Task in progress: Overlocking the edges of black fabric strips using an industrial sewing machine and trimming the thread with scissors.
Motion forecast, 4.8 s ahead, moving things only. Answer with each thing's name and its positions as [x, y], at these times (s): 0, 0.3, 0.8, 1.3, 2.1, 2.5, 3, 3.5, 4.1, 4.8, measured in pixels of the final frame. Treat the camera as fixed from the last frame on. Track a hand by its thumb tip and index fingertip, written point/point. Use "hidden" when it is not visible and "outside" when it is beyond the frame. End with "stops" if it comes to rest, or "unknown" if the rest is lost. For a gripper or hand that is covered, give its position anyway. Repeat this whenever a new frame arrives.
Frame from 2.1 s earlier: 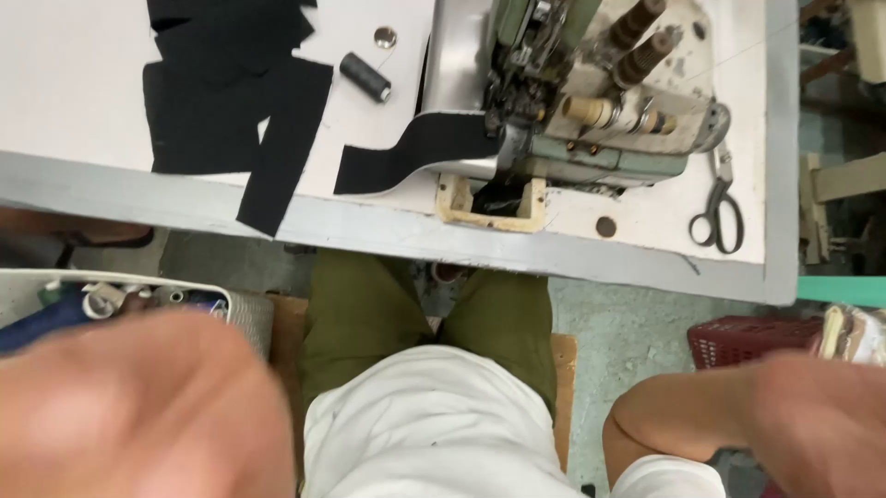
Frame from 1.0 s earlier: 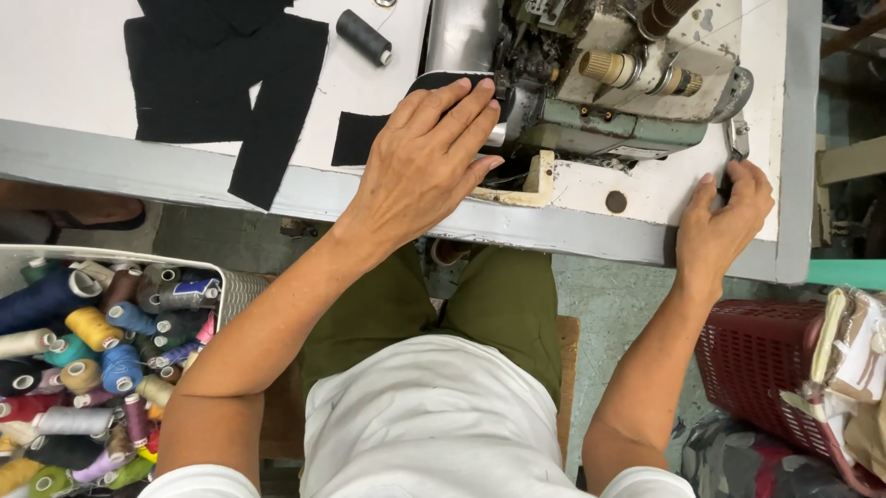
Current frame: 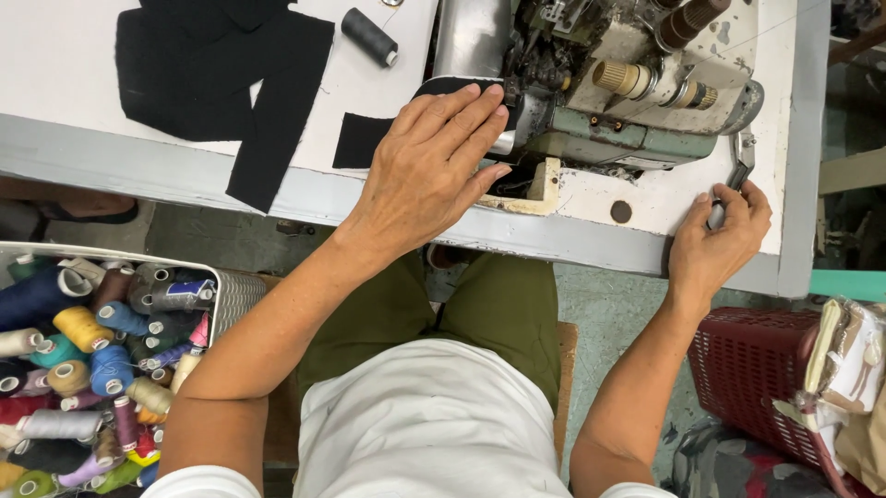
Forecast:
black fabric strip: [415, 100] [415, 89] [436, 41] [449, 39] [440, 152] [445, 157] [461, 165] [474, 167] [475, 163] [482, 175]
left hand: [509, 161]/[504, 112] [506, 158]/[500, 98] [450, 93]/[436, 29] [437, 41]/[436, 3] [443, 90]/[442, 43] [447, 97]/[482, 41] [461, 111]/[464, 45] [464, 109]/[484, 68] [462, 111]/[487, 73] [484, 120]/[505, 82]
right hand: [709, 198]/[714, 188] [709, 197]/[713, 189] [707, 197]/[711, 188] [707, 198]/[711, 187] [713, 199]/[713, 187] [736, 205]/[741, 188] [729, 209]/[739, 187] [724, 209]/[735, 187] [723, 210]/[729, 189] [724, 208]/[728, 190]

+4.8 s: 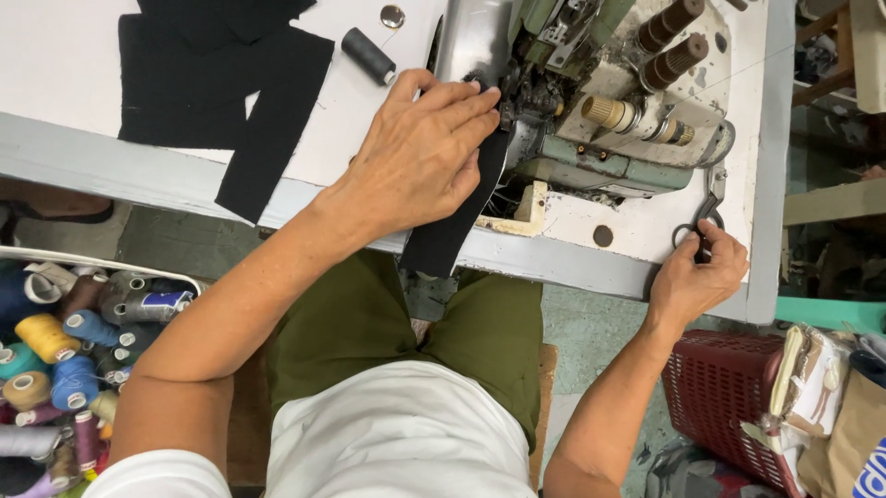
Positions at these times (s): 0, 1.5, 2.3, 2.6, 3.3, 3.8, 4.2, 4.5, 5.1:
black fabric strip: [468, 196] [476, 190] [468, 198] [474, 179] [474, 163] [476, 146] [473, 116] [474, 101] [476, 94]
left hand: [474, 147]/[495, 113] [472, 160]/[491, 151] [464, 163]/[489, 160] [469, 169]/[488, 163] [470, 159]/[489, 149] [467, 160]/[486, 148] [469, 158]/[488, 144] [479, 206]/[492, 150] [475, 182]/[495, 149]
right hand: [696, 240]/[700, 223] [499, 229]/[495, 206] [462, 224]/[484, 257] [461, 225]/[489, 258] [460, 224]/[486, 258] [458, 225]/[488, 260] [461, 222]/[488, 257] [472, 215]/[468, 250] [479, 209]/[469, 241]

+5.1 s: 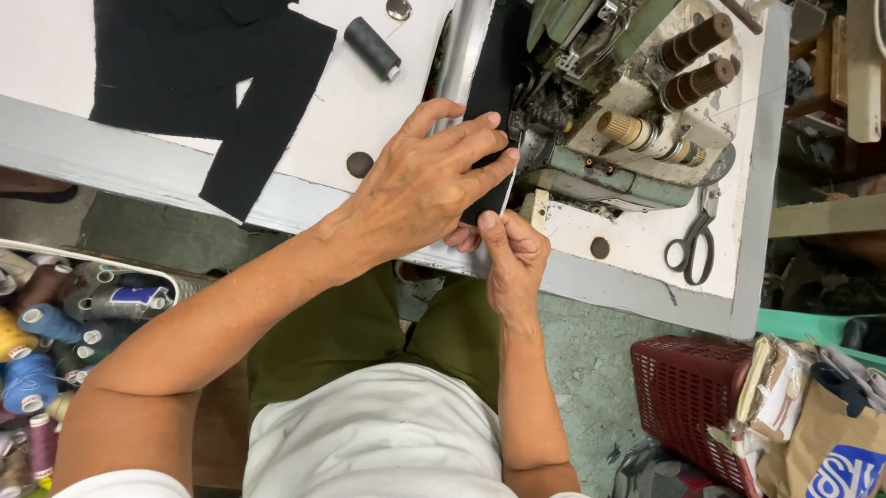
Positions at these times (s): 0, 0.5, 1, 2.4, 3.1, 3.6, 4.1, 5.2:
black fabric strip: [491, 97] [491, 98] [491, 96] [491, 99] [494, 92] [498, 79] [503, 62] [504, 61]
left hand: [484, 187]/[509, 156] [490, 176]/[510, 154] [488, 175]/[512, 155] [490, 184]/[508, 177] [493, 168]/[507, 149] [490, 161]/[503, 155] [479, 144]/[504, 144] [483, 155]/[508, 137]
right hand: [486, 215]/[473, 247] [487, 218]/[470, 245] [486, 219]/[468, 246] [498, 215]/[485, 245] [492, 219]/[473, 245] [488, 218]/[460, 227] [488, 218]/[460, 223] [494, 216]/[466, 220]

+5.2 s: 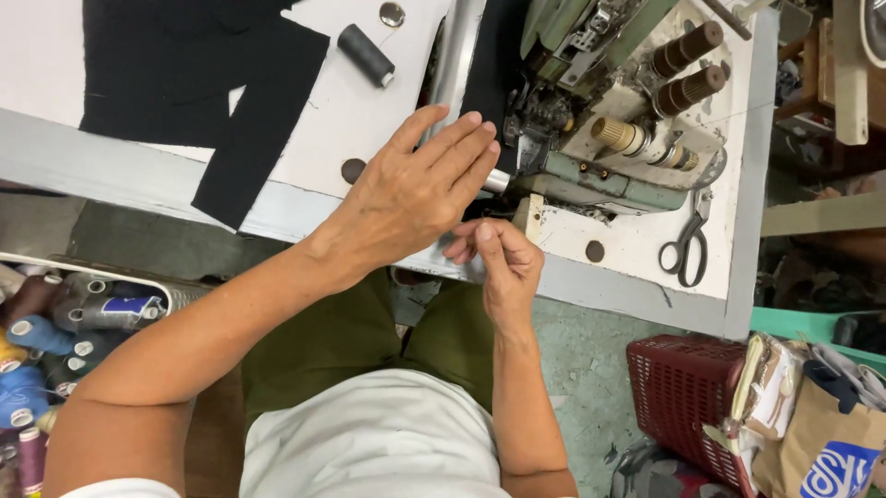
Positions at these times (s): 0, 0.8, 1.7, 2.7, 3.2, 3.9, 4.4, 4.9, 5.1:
black fabric strip: [491, 72] [493, 68] [490, 66] [498, 39] [499, 20] [505, 30] [489, 4] outside [488, 2]
left hand: [472, 166]/[496, 148] [464, 160]/[486, 143] [461, 156]/[486, 145] [460, 150]/[490, 137] [441, 134]/[494, 112] outside outside outside outside

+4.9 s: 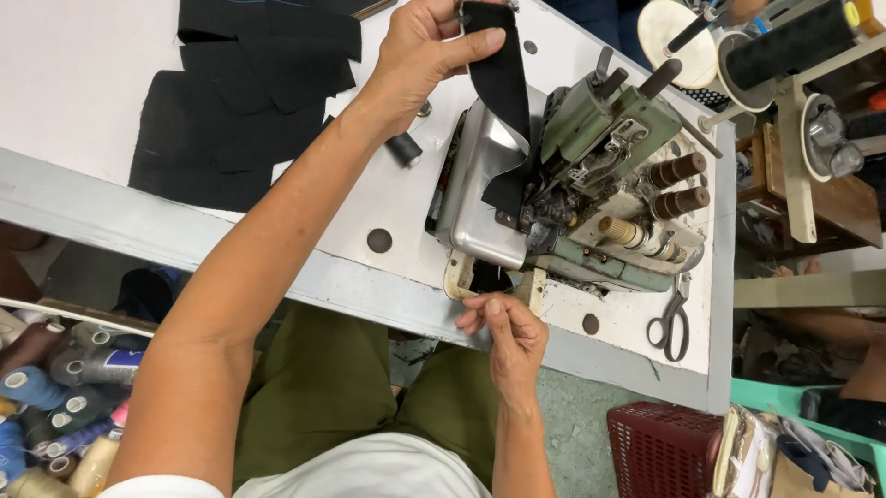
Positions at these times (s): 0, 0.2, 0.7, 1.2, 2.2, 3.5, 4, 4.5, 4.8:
black fabric strip: [509, 113] [514, 112] [522, 141] [527, 143] [534, 118] [601, 144] stops
left hand: [502, 38]/[502, 16] [494, 24]/[499, 12] [523, 117]/[527, 114] [513, 184]/[521, 184] [514, 172]/[524, 168] outside unknown
right hand: [492, 301]/[467, 303] [492, 301]/[469, 302] [492, 304]/[467, 305] [493, 304]/[468, 306] [494, 305]/[467, 308] [635, 335]/[619, 330] stops

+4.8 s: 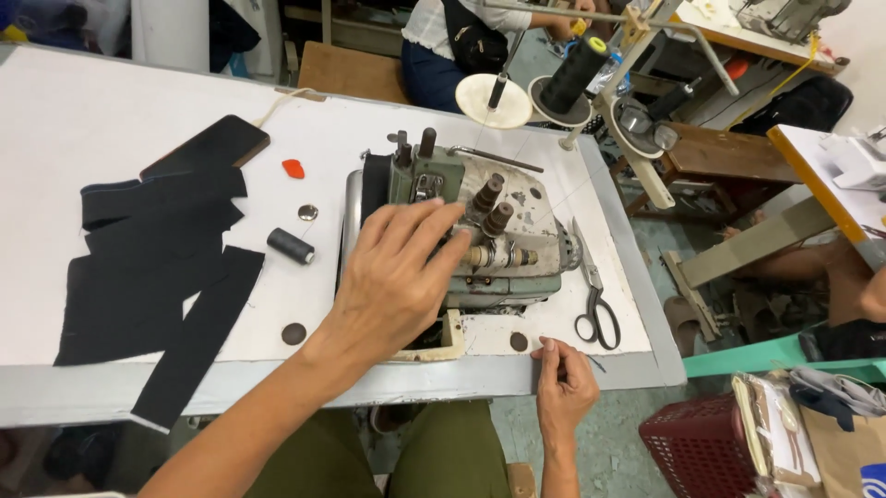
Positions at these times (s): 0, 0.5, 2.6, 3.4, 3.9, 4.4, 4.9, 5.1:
black fabric strip: [375, 183] [375, 183] hidden [391, 215] [391, 214] stops
left hand: [433, 240]/[459, 234] [446, 224]/[464, 208] unknown

